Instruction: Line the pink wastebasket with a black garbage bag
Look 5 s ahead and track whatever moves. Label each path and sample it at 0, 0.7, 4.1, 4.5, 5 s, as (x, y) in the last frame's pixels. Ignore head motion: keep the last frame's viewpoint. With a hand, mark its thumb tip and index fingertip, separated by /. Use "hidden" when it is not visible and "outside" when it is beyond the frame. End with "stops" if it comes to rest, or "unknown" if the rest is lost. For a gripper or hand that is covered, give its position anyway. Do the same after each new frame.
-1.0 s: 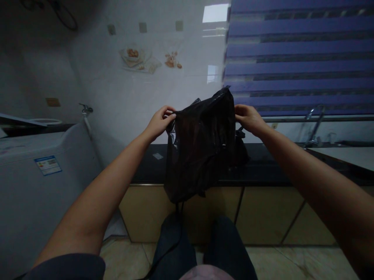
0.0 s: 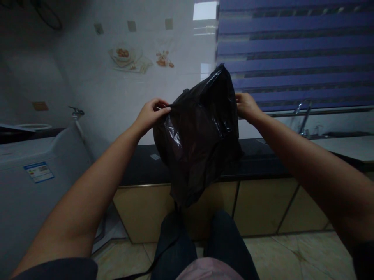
black plastic garbage bag: (200, 137) (202, 134) (194, 84) (189, 78) (184, 84)
right hand: (222, 98)/(223, 104) (221, 105)/(222, 102) (218, 29)/(216, 32) (210, 29)/(209, 31) (201, 36)/(199, 43)

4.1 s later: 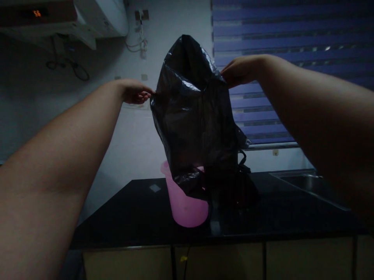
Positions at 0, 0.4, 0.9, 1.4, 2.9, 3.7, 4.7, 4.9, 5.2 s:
black plastic garbage bag: (196, 123) (191, 118) (186, 121) (182, 119) (182, 124) (182, 139) (185, 153) stops
right hand: (218, 79)/(215, 81) (210, 79)/(209, 80) (201, 84)/(200, 88) (198, 89)/(197, 94) (199, 113)/(198, 115) (199, 134)/(198, 135) (204, 149)/(203, 151) stops

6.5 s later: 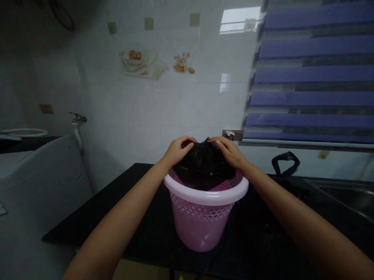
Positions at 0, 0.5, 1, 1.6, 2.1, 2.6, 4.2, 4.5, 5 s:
left hand: (193, 144)/(196, 144) (198, 158)/(200, 161) (200, 168)/(199, 172) (185, 145)/(188, 143) (180, 146)/(182, 143) (182, 150)/(185, 148) (181, 151)/(181, 147) (181, 151)/(183, 149) (184, 150)/(187, 144)
right hand: (215, 141)/(208, 142) (210, 148)/(208, 156) (206, 155)/(207, 163) (203, 161)/(207, 168) (211, 150)/(207, 148) (215, 151)/(211, 148) (216, 149)/(215, 147) (215, 150)/(216, 152) (213, 150)/(212, 146)

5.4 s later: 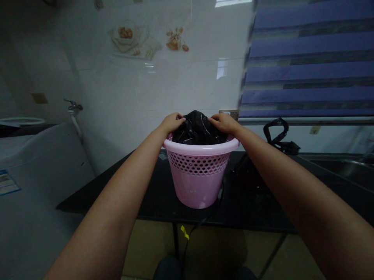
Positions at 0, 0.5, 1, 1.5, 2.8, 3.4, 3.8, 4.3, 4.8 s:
left hand: (184, 119)/(184, 119) (177, 118)/(174, 118) (174, 125)/(178, 123) (175, 124)/(177, 121) (175, 127)/(177, 124) (181, 121)/(182, 119) (181, 124)/(182, 118) stops
right hand: (208, 119)/(210, 124) (213, 118)/(215, 118) (216, 122)/(214, 119) (217, 120)/(213, 115) (215, 122)/(210, 118) (209, 114)/(212, 124) (210, 120)/(211, 123) (206, 121)/(208, 125) (209, 125)/(207, 124)

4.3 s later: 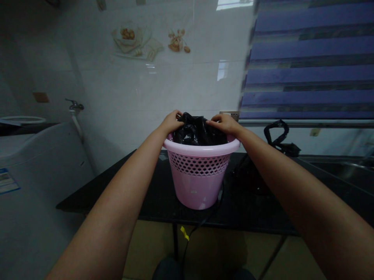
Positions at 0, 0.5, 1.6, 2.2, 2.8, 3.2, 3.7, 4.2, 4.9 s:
right hand: (207, 122)/(209, 126) (211, 126)/(208, 125) (219, 126)/(212, 122) (208, 120)/(210, 123) (208, 120)/(209, 123) (210, 125)/(208, 124) (216, 125)/(210, 122) (215, 118)/(213, 122) (209, 124)/(208, 125)

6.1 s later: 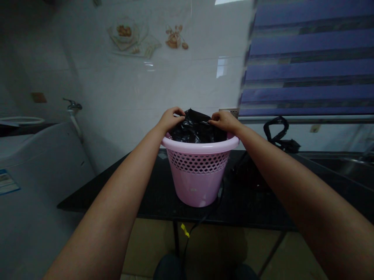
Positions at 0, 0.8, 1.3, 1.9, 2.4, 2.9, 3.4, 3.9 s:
left hand: (183, 118)/(185, 115) (180, 118)/(180, 113) (180, 120)/(179, 114) (176, 119)/(178, 114) (183, 115)/(181, 115) (181, 120)/(179, 117) stops
right hand: (208, 121)/(212, 124) (214, 119)/(211, 116) (213, 119)/(211, 116) (215, 118)/(213, 115) (216, 117)/(214, 114) (214, 118)/(213, 115) (214, 118)/(213, 115) (211, 119)/(213, 116)

